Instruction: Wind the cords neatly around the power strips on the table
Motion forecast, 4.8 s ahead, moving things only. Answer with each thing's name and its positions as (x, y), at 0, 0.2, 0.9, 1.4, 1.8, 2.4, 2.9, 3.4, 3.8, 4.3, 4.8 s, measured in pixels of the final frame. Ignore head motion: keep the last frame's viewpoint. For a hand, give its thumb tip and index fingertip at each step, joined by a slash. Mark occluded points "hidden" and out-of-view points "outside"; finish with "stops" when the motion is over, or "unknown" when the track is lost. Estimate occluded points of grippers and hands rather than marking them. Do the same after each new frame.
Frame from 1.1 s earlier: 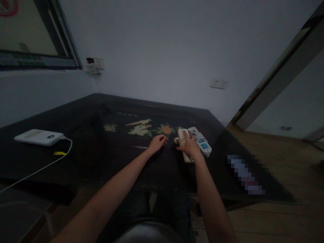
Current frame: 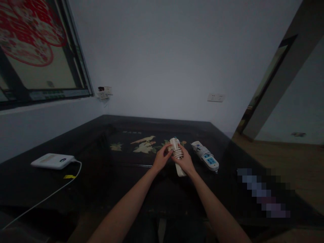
cream-white Philips power strip with cord: (178, 156) (177, 156) (175, 155) (174, 155) (174, 155) (170, 156) (180, 151) (186, 146) (180, 147) (173, 144) (172, 141)
left hand: (172, 151)/(173, 146) (171, 151)/(172, 146) (167, 147)/(168, 146) (166, 146)/(167, 145) (164, 146)/(166, 145) (155, 144)/(160, 145) (168, 147)/(170, 149) (182, 163)/(180, 161) (179, 163)/(178, 161) (172, 149)/(172, 153) (170, 148)/(171, 151)
right hand: (173, 156)/(178, 144) (172, 156)/(177, 144) (170, 156)/(175, 145) (170, 155)/(174, 145) (169, 156)/(174, 144) (165, 160)/(169, 146) (175, 152)/(182, 141) (181, 148)/(192, 138) (178, 150)/(185, 141) (190, 145)/(189, 141) (174, 155)/(171, 153)

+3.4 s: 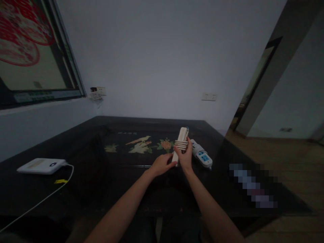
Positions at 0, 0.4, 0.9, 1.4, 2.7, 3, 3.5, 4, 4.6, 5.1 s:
cream-white Philips power strip with cord: (181, 144) (174, 146) (167, 143) (166, 140) (169, 147) (164, 142) (173, 151) (172, 150) (169, 145) (173, 152)
left hand: (176, 162)/(175, 160) (174, 162)/(173, 160) (167, 148)/(167, 153) (165, 147)/(166, 151) (163, 152)/(164, 158) (159, 146)/(162, 150) (165, 156)/(165, 161) (168, 156)/(168, 160) (166, 152)/(165, 156) (169, 158)/(167, 161)
right hand: (176, 146)/(187, 136) (172, 149)/(179, 139) (185, 143)/(183, 139) (169, 154)/(166, 152) (201, 138)/(194, 138) (202, 140)/(202, 136) (197, 140)/(199, 138) (179, 152)/(179, 145) (187, 143)/(184, 144) (192, 142)/(190, 138)

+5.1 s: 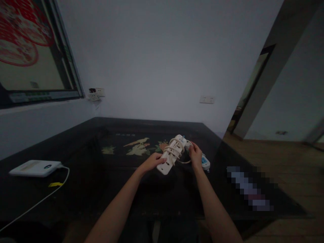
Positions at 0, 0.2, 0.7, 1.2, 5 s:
right hand: (190, 145)/(189, 141) (187, 148)/(188, 141) (175, 151)/(173, 148) (187, 145)/(186, 140) (172, 156)/(170, 160)

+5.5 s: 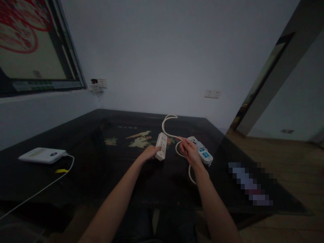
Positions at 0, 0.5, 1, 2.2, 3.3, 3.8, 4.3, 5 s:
left hand: (161, 148)/(160, 151) (161, 152)/(160, 153) (162, 152)/(158, 158) (161, 154)/(157, 156) (162, 141)/(158, 138) (161, 142)/(158, 136) (156, 145)/(156, 140) (156, 146)/(157, 141)
right hand: (181, 141)/(177, 140) (166, 148)/(164, 147) (163, 152)/(161, 149) (163, 152)/(160, 150) (175, 157)/(173, 154) (180, 142)/(179, 133) (188, 135)/(183, 133) (183, 137)/(183, 130)

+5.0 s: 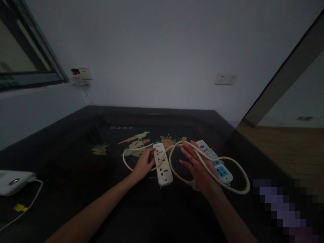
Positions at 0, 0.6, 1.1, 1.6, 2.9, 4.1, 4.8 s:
cream-white Philips power strip with cord: (163, 164) (163, 164) (163, 164) hidden (134, 165) (148, 173) (148, 184)
right hand: (193, 158)/(192, 143) (199, 153)/(198, 161) (177, 146)/(178, 149) (170, 150)/(166, 151) (165, 162)/(170, 162) (184, 147)/(180, 154) (206, 141)/(202, 153)

